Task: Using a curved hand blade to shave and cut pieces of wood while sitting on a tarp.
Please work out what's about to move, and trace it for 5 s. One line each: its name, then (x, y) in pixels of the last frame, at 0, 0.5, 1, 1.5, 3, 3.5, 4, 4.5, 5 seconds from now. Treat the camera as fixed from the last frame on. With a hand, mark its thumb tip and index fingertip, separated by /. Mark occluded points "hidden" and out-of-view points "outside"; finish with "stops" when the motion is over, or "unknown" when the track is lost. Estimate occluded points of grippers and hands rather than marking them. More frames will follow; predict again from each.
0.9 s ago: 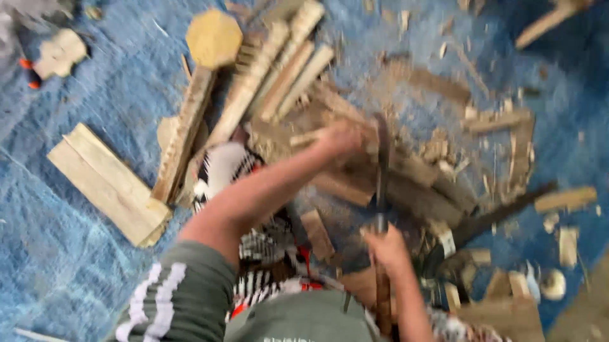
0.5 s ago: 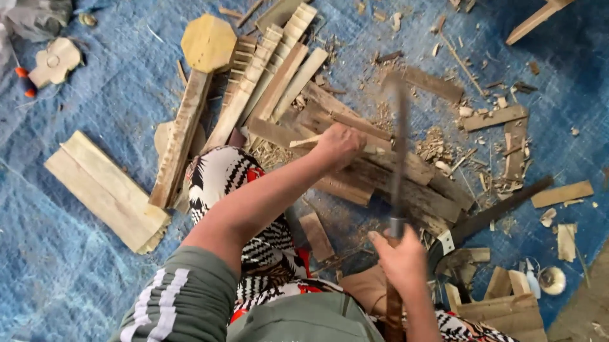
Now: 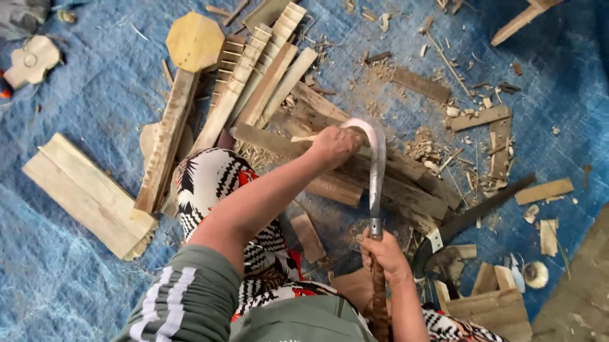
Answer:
curved hand blade: (376, 199) (402, 206) (392, 215) (391, 219) (400, 227) (401, 219) (408, 213) (413, 209) (417, 204)
octagonal wood piece: (326, 141) (323, 166) (320, 207) (322, 207) (326, 222) (326, 222) (326, 222) (328, 213) (349, 215)
long weathered plank: (338, 173) (338, 173) (338, 173) (338, 173) (338, 173) (338, 173) (372, 152) stops
short thick wood block: (330, 187) (330, 187) (330, 187) (330, 187) (330, 187) (336, 185) (358, 168) stops
rough dark wood beam: (388, 160) (388, 160) (388, 160) (388, 160) (388, 160) (388, 160) (429, 142) (411, 135) (411, 135)
left hand: (348, 144)/(349, 141) (346, 204)/(345, 188) (336, 188)/(337, 164) (324, 201)/(323, 189) (340, 154)/(356, 133) (322, 175)/(288, 176) (335, 171)/(317, 160) (316, 212)/(318, 184) (345, 212)/(340, 199)
right hand: (359, 237)/(363, 241) (378, 246)/(386, 249) (372, 258)/(379, 258) (372, 257)/(379, 260) (380, 259)/(383, 260) (382, 253)/(387, 255) (387, 244)/(392, 250) (393, 244)/(396, 244) (395, 237)/(399, 244)

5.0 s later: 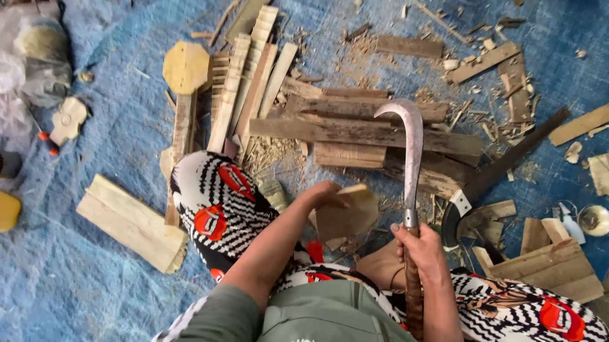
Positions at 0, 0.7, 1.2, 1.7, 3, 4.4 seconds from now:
curved hand blade: (411, 188) (441, 185) (390, 176) (387, 179) (390, 177) (433, 163)
octagonal wood piece: (346, 211) (349, 109) (344, 118) (330, 119) (319, 123) (319, 125)
left hand: (347, 209)/(342, 196) (328, 121)/(325, 101) (324, 125)/(323, 106) (355, 115)/(345, 118) (362, 119)/(359, 122) (359, 116)/(354, 120)
right hand: (393, 226)/(400, 232) (409, 239)/(417, 228) (376, 212)/(390, 213) (373, 215)/(385, 219) (375, 215)/(383, 214) (389, 232)/(410, 222)

